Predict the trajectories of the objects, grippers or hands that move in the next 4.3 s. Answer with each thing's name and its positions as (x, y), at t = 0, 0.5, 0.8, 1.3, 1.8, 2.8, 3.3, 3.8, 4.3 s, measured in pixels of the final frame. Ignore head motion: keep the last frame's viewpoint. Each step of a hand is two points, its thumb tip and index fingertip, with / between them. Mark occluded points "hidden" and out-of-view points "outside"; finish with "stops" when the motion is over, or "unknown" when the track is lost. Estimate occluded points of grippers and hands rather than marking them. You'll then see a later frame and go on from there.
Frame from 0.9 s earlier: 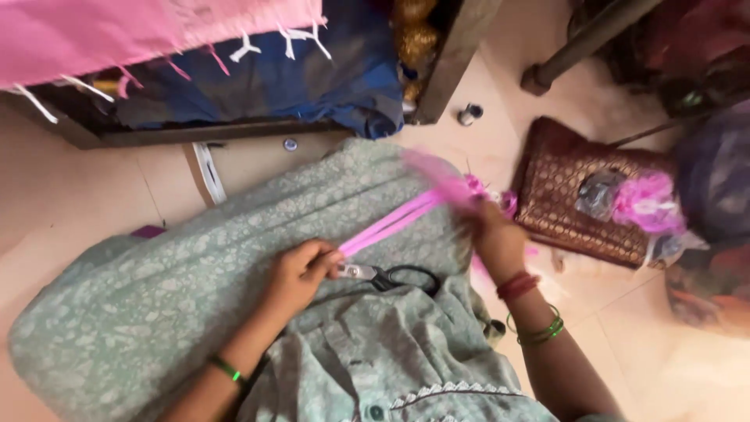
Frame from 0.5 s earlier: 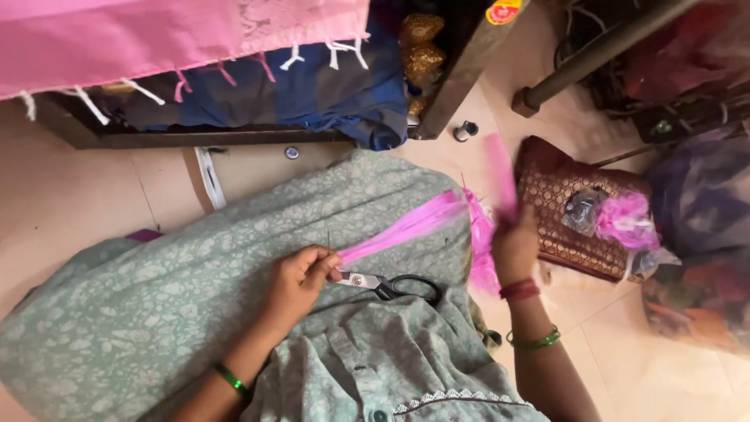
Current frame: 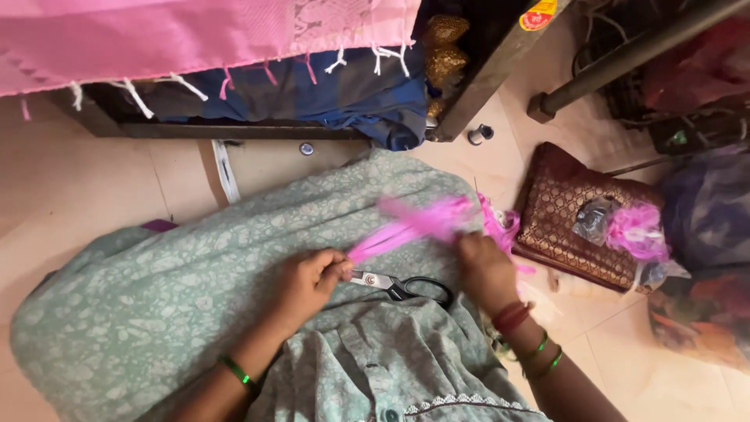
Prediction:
pink comb: (420, 220) (433, 206) (436, 207) (480, 194) (515, 195) (425, 243) (469, 216) (513, 218) (440, 241)
bundle of pink thread: (401, 232) (398, 232) (396, 231) (393, 228) (402, 231) (393, 245) (398, 255) (406, 252) (401, 258)
left hand: (346, 264)/(345, 264) (332, 265)/(333, 264) (328, 266)/(329, 265) (323, 264)/(323, 263) (339, 277)/(341, 278) (322, 274)/(324, 272) (341, 291)/(337, 293) (334, 288)/(333, 289) (334, 289)/(335, 290)
right hand: (477, 233)/(475, 229) (490, 227)/(494, 229) (487, 232)/(492, 228) (495, 235)/(497, 231) (506, 239)/(508, 240) (496, 268)/(489, 256) (493, 258)/(501, 251) (509, 257)/(514, 254) (488, 272)/(484, 262)

